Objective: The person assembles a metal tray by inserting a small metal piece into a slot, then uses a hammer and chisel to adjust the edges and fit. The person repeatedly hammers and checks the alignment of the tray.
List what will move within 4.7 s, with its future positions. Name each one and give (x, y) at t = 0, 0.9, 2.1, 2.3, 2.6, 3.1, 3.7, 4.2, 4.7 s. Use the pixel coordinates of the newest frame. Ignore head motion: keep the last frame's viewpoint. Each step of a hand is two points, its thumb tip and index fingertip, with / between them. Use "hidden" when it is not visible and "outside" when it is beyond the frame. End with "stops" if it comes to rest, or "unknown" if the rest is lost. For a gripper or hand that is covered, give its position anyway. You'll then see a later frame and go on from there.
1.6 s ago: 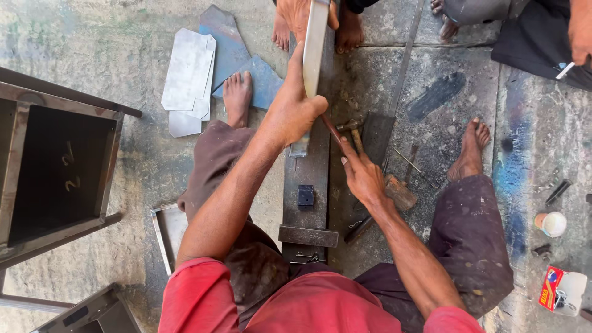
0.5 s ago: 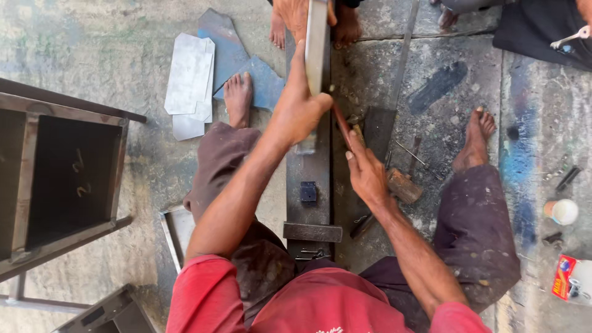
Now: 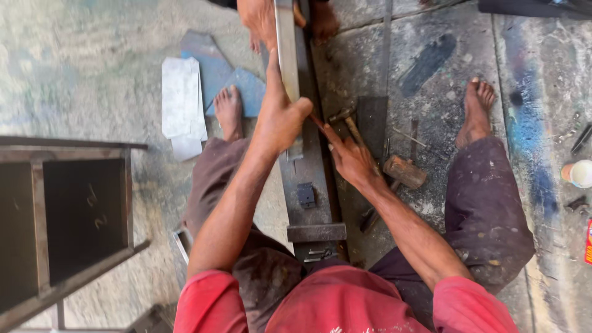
square sheet-metal tray: (290, 69) (289, 72) (287, 72) (286, 71) (288, 71) (288, 69) (256, 99) (245, 118) (268, 127)
small hammer with reddish handle: (324, 128) (326, 118) (318, 133) (313, 131) (311, 128) (309, 142) (358, 156) (350, 177) (342, 186)
left hand: (304, 102)/(273, 41) (301, 104)/(274, 41) (299, 106)/(276, 42) (293, 113)/(269, 56) (298, 108)/(273, 49) (302, 102)/(279, 36) (231, 113)/(217, 59) (196, 114)/(189, 108) (218, 122)/(207, 111)
right hand: (331, 148)/(326, 123) (330, 144)/(329, 117) (318, 156)/(320, 132) (310, 154)/(311, 132) (310, 150)/(311, 128) (310, 164)/(311, 145) (361, 173)/(366, 154) (360, 195)/(365, 178) (347, 168)/(351, 158)

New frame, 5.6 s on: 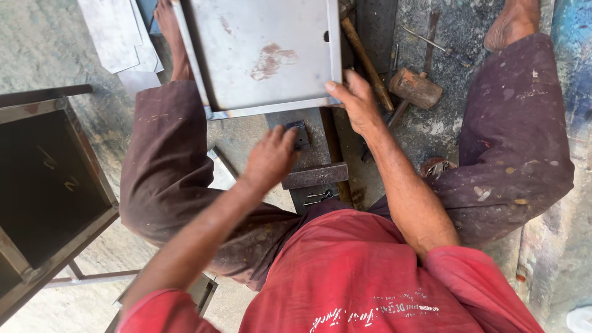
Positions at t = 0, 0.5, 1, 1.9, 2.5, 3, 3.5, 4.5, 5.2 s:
square sheet-metal tray: (262, 48) (308, 37) (321, 39) (265, 70) (234, 91) (220, 96) (217, 104) (329, 63) (311, 136)
small hammer with reddish handle: (370, 133) (380, 144) stops
small dark blue metal lock: (298, 134) (312, 144) (296, 46) (268, 83) (215, 121) (206, 130) (190, 144) (235, 95) (275, 107)
left hand: (294, 151)/(286, 123) (311, 158)/(303, 126) (309, 74)/(284, 22) (277, 105)/(262, 62) (237, 130)/(219, 101) (230, 139)/(215, 115) (220, 145)/(204, 132) (243, 109)/(229, 74) (276, 122)/(250, 93)
right hand: (329, 85)/(328, 76) (378, 85)/(378, 67) (356, 120)/(383, 94) (279, 173)/(293, 97) (239, 202)/(264, 121) (233, 206)/(256, 126) (221, 212)/(246, 132) (382, 123)/(398, 69) (410, 121)/(402, 96)

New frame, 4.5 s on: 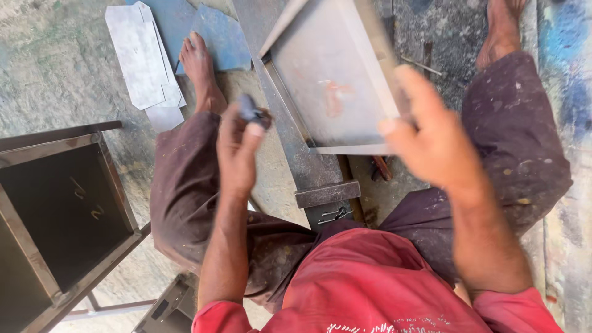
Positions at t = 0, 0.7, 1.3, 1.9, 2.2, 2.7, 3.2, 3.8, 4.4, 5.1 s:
square sheet-metal tray: (333, 79) (321, 146) (299, 103) (292, 102) (292, 102) (292, 102) (292, 102) (292, 102) (292, 99) (285, 99)
small dark blue metal lock: (253, 112) (296, 119) (257, 42) (323, 179) (317, 175) (318, 170) stops
round file with wooden handle: hidden hidden hidden hidden hidden hidden (467, 141) hidden hidden (412, 132)
left hand: (260, 124)/(247, 97) (290, 133)/(266, 110) (260, 38)/(239, 21) (319, 185)/(309, 165) (312, 180)/(297, 161) (286, 172)/(269, 156) (174, 167)/(168, 162) (179, 177)/(168, 175) (313, 61)/(295, 29) (334, 51)/(319, 18)
right hand: (384, 125)/(393, 79) (410, 128)/(401, 107) (349, 90)/(349, 91) (481, 113)/(477, 110) outside (407, 221)/(408, 221) (392, 226)/(394, 223) (488, 109)/(499, 102) (490, 78)/(507, 63) (423, 154)/(429, 132)

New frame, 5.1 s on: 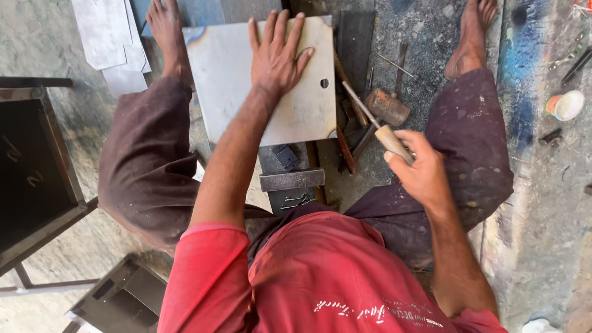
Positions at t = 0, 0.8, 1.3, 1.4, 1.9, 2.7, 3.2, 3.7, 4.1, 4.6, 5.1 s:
square sheet-metal tray: (261, 81) (273, 66) (275, 75) (275, 73) (276, 61) (273, 61) (275, 56) (276, 57) (274, 61) (272, 61) (267, 66)
round file with wooden handle: (379, 130) (357, 90) (337, 79) (346, 78) (348, 67) (343, 60) (354, 97) (340, 107) (355, 116) (332, 103) (331, 111)
left hand: (315, 39)/(302, 2) (307, 58)/(291, 28) (311, 57)/(297, 24) (308, 69)/(295, 36) (310, 64)/(297, 32) (313, 63)/(299, 30) (310, 71)/(302, 41) (312, 78)/(309, 49) (311, 80)/(307, 49) (310, 78)/(305, 47) (307, 78)/(299, 47)
right hand: (386, 152)/(394, 131) (367, 87)/(381, 82) (358, 49)/(359, 57) (354, 54)/(355, 62) (344, 39)/(351, 49) (343, 32)/(349, 40) (365, 101)/(366, 84) (339, 127)/(350, 98) (349, 139)/(349, 105) (330, 121)/(341, 92) (328, 132)/(338, 103)

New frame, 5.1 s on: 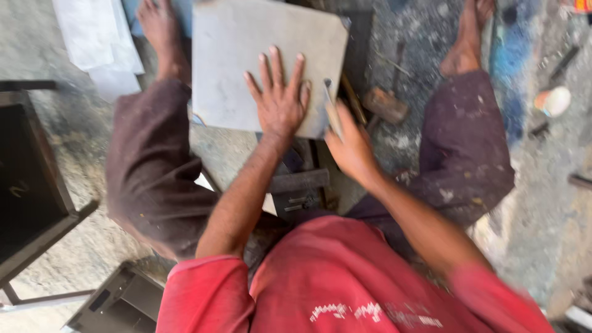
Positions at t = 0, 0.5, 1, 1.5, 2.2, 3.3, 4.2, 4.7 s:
square sheet-metal tray: (266, 67) (256, 69) (242, 74) stops
round file with wooden handle: (332, 111) (337, 122) (360, 115) (314, 93) (320, 118) (349, 108) (331, 113) (314, 90)
left hand: (309, 79)/(301, 47) (300, 82)/(286, 53) (287, 74)/(269, 48) (291, 74)/(285, 43) (289, 76)/(284, 42) (294, 77)/(288, 46) stops
right hand: (332, 132)/(340, 103) (327, 137)/(330, 101) (371, 147)/(378, 124) (307, 105)/(319, 77) (306, 119)/(318, 87) (353, 132)/(359, 107) (323, 127)/(331, 96) (314, 109)/(316, 82)

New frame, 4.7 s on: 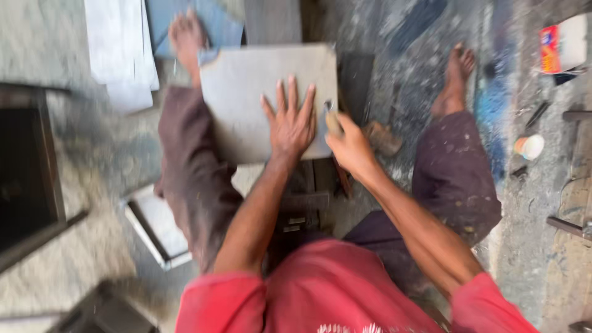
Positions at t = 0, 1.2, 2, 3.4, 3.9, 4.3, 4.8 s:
square sheet-metal tray: (270, 104) (286, 80) (308, 84) (320, 55) (318, 47) (311, 37) (312, 35)
round file with wooden handle: (332, 121) (366, 104) (345, 109) (356, 88) (350, 81) (333, 83) (335, 81)
left hand: (313, 111)/(312, 86) (311, 88)/(306, 65) (283, 66)/(231, 57) (301, 60)/(247, 39) (300, 59)/(247, 37) stops
right hand: (331, 137)/(334, 115) (392, 87)/(399, 85) (363, 94)/(374, 85) (341, 69)/(343, 68) (353, 69)/(354, 63) (335, 71)/(338, 63) (328, 76)/(330, 68)

